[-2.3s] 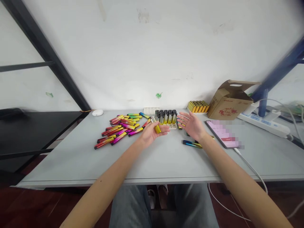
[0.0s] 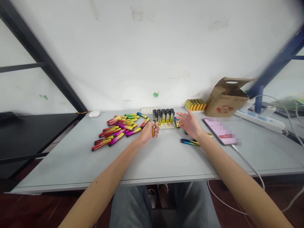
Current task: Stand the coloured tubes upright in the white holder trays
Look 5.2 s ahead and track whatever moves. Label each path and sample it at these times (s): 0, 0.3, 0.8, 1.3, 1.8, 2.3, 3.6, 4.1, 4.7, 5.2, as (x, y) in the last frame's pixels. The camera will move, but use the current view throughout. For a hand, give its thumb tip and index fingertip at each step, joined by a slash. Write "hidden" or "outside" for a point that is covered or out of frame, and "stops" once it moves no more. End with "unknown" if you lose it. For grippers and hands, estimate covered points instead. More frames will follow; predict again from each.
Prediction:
silver and gold lighter: (153, 129) (155, 129) (155, 131) (154, 129) (157, 127) (162, 124) (165, 120) stops
silver and gold lighter: (206, 142) (206, 142) (206, 142) (206, 142) (206, 142) (206, 142) (206, 142) (206, 142) (206, 142) (196, 133)
silver and gold lighter: (204, 138) (204, 138) (204, 138) (204, 138) (204, 138) (204, 138) (204, 138) (204, 138) (204, 138) (194, 130)
blue and gold lighter: (210, 135) (210, 135) (210, 135) (210, 135) (210, 135) (210, 135) (210, 135) (210, 135) (210, 135) (197, 126)
left hand: (155, 124)/(156, 127) (156, 124)/(157, 128) (156, 124)/(157, 129) (155, 121)/(155, 130) (157, 121)/(159, 124) (167, 129)/(168, 128) (157, 123)/(158, 125) (156, 123)/(157, 125) (154, 126)/(156, 126) (155, 127)/(157, 127)
right hand: (187, 110)/(178, 114) (187, 110)/(178, 114) (187, 110)/(178, 114) (187, 110)/(178, 114) (183, 112)/(176, 115) (169, 122)/(166, 120) (167, 120)/(167, 117) (168, 123)/(165, 114) (190, 122)/(187, 120) (199, 134)/(193, 130)

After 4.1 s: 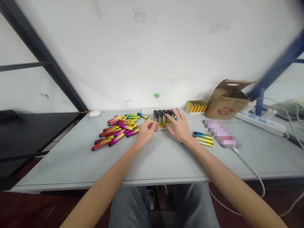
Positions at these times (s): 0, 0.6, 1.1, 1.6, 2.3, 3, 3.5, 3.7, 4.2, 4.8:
silver and gold lighter: (206, 144) (206, 144) (196, 134) (194, 129) (192, 123) (175, 113) (171, 121) (168, 122) (158, 125) (158, 129)
silver and gold lighter: (205, 139) (205, 139) (195, 131) (193, 127) (189, 120) stops
blue and gold lighter: (203, 135) (203, 135) (197, 128) (186, 117) (192, 118) stops
left hand: (156, 123)/(158, 125) (154, 127)/(156, 126) (155, 128)/(157, 128) (156, 127)/(158, 129) (157, 129)/(159, 131) (169, 129)/(169, 125) (169, 127)/(166, 122) (170, 126)/(166, 121) (156, 116)/(163, 125) (159, 120)/(159, 130)
right hand: (168, 124)/(165, 115) (191, 123)/(187, 121) (199, 136)/(193, 131) (189, 124)/(186, 121) (190, 124)/(189, 122) (176, 112)/(174, 110) (164, 123)/(169, 121) (165, 120)/(168, 120) (191, 104)/(172, 108) (196, 104)/(177, 106)

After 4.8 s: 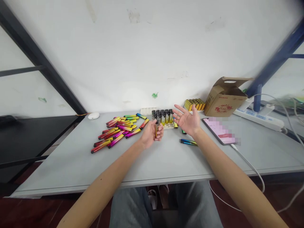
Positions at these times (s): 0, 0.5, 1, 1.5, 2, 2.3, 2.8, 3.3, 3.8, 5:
silver and gold lighter: (156, 130) (158, 131) (158, 132) (158, 130) (162, 130) (163, 130) (162, 127) (164, 128) (171, 116) (167, 119)
left hand: (158, 120)/(158, 130) (161, 125)/(161, 130) (161, 124)/(161, 131) (158, 118)/(162, 129) (171, 132)/(168, 130) (170, 131)/(169, 132) (168, 129)/(169, 128) (170, 131)/(171, 131) (167, 127)/(166, 127) (165, 128)/(164, 131)
right hand: (194, 103)/(175, 106) (195, 102)/(176, 106) (195, 102)/(176, 106) (194, 103)/(178, 106) (193, 102)/(178, 106) (194, 102)/(176, 106) (193, 102)/(174, 108) (167, 122)/(166, 122) (175, 113)/(176, 112) (171, 119)/(169, 116)

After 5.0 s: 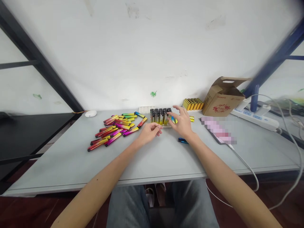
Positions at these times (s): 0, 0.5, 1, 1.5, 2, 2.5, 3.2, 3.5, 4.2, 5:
silver and gold lighter: (192, 120) (183, 119) (184, 117) (170, 117) (162, 123) (159, 123) (155, 127) (154, 125) (155, 129) (156, 129)
left hand: (164, 127)/(162, 130) (161, 127)/(161, 130) (161, 129)/(161, 131) (166, 128)/(166, 130) (164, 124)/(166, 128) (160, 121)/(161, 125) (161, 122)/(164, 121) (153, 115)/(160, 126) (158, 122)/(157, 128) (157, 120)/(158, 128)
right hand: (169, 118)/(167, 115) (186, 117)/(184, 117) (184, 117)/(183, 118) (174, 113)/(171, 114) (172, 114)/(165, 113) (188, 103)/(170, 107) (192, 102)/(176, 105) stops

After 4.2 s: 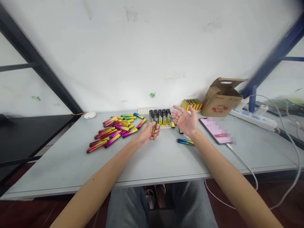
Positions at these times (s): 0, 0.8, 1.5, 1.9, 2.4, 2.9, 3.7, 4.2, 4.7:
silver and gold lighter: (153, 130) (155, 130) (158, 128) (154, 123) (160, 126) (162, 126) (168, 118) stops
left hand: (157, 123)/(156, 130) (156, 121)/(157, 129) (166, 129)/(165, 128) (160, 122)/(161, 125) (165, 128)/(166, 128) (166, 130)/(167, 130) (162, 124)/(162, 128) (160, 124)/(161, 129) (146, 118)/(146, 118)
right hand: (190, 104)/(174, 107) (191, 104)/(176, 107) (186, 104)/(176, 108) (180, 108)/(171, 111) (165, 119)/(163, 117) (162, 124)/(163, 123) (169, 119)/(168, 114) (170, 118)/(169, 115) (171, 117)/(171, 115)

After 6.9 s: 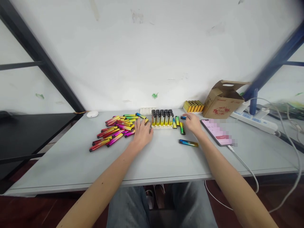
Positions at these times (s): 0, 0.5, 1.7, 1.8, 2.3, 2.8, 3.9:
blue and gold lighter: (185, 118) (186, 118) (186, 113) (185, 113) (180, 116) (180, 117) (170, 121)
left hand: (151, 128)/(151, 126) (151, 130)/(150, 126) (152, 124)/(154, 125) (152, 124)/(153, 125) (157, 127)/(155, 132) (158, 128)/(156, 134) (168, 129)/(169, 126)
right hand: (188, 117)/(182, 116) (186, 121)/(184, 118) (189, 107)/(183, 108) (187, 108)/(182, 108) (180, 112)/(178, 111) (180, 113)/(178, 113) (172, 119)/(164, 118)

